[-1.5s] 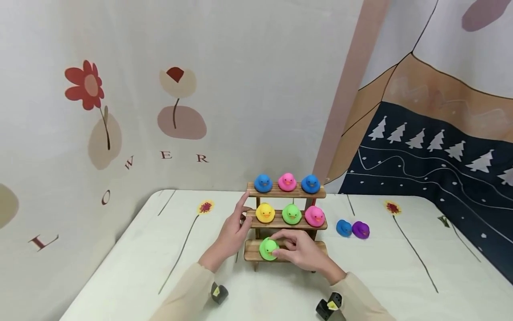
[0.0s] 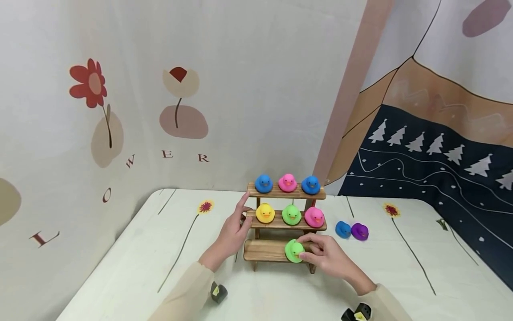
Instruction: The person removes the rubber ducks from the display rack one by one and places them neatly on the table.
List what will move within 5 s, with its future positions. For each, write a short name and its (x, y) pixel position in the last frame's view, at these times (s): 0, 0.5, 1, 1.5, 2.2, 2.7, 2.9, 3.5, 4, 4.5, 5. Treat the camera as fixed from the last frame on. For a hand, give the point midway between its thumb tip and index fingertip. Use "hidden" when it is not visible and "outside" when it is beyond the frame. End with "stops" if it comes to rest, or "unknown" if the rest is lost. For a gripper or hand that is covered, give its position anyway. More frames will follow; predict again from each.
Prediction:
green rubber duck: (294, 251) (302, 250) (310, 249) (319, 248) (328, 244) (336, 237) (339, 235) (351, 227) (360, 226) (375, 225) (380, 231)
right hand: (290, 251) (298, 250) (306, 249) (316, 248) (325, 243) (333, 237) (336, 236) (349, 227) (359, 225) (372, 224) (378, 230)

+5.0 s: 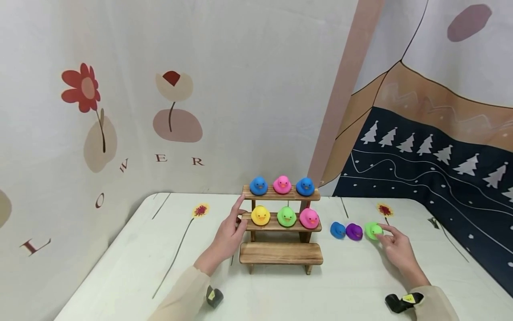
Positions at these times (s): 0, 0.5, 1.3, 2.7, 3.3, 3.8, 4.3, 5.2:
right hand: (372, 229) (370, 232) (370, 231) (351, 220) (331, 217) (319, 219) (308, 217) (305, 218)

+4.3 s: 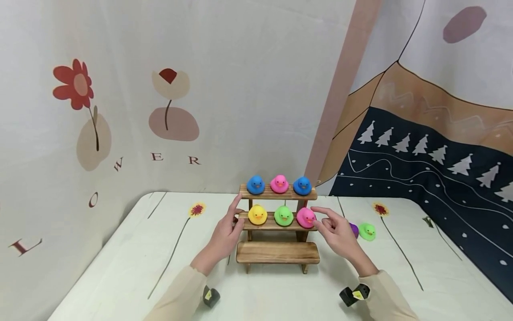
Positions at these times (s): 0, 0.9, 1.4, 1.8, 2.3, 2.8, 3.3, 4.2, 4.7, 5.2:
pink rubber duck: (306, 218) (306, 218) (309, 221) (311, 222) (320, 226) (326, 228) (333, 233) (339, 241) stops
right hand: (305, 216) (302, 218) (307, 221) (309, 224) (318, 227) (323, 230) (330, 233) (335, 240) stops

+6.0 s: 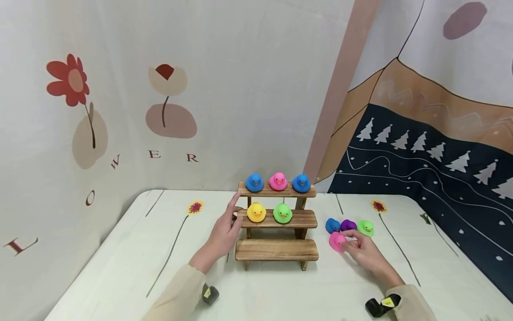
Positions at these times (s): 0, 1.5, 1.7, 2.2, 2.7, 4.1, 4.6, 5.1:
right hand: (333, 239) (331, 227) (327, 226) (319, 219) (304, 213) (285, 211) (279, 211) (279, 213)

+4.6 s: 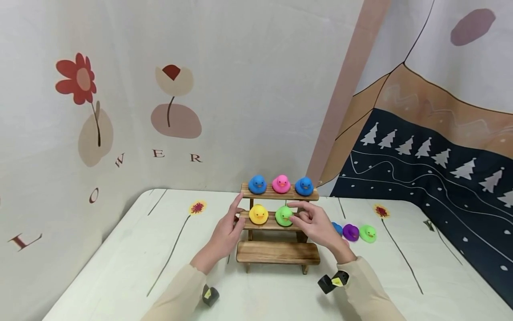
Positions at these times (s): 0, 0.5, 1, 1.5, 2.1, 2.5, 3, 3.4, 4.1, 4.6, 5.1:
green rubber duck: (284, 216) (284, 216) (286, 218) (291, 219) (300, 221) (304, 222) (310, 223) (314, 223) (323, 225) (328, 227) (334, 231)
right hand: (281, 214) (281, 215) (281, 217) (287, 218) (295, 219) (299, 221) (307, 222) (311, 223) (321, 225) (325, 226) (331, 231)

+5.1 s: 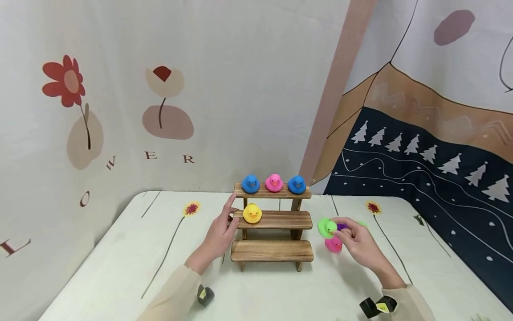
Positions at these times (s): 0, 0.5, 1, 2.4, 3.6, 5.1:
green rubber duck: (327, 228) (332, 229) (339, 231) (351, 237) (351, 243) (351, 244)
right hand: (324, 228) (329, 228) (336, 229) (348, 236) (347, 240) (347, 235)

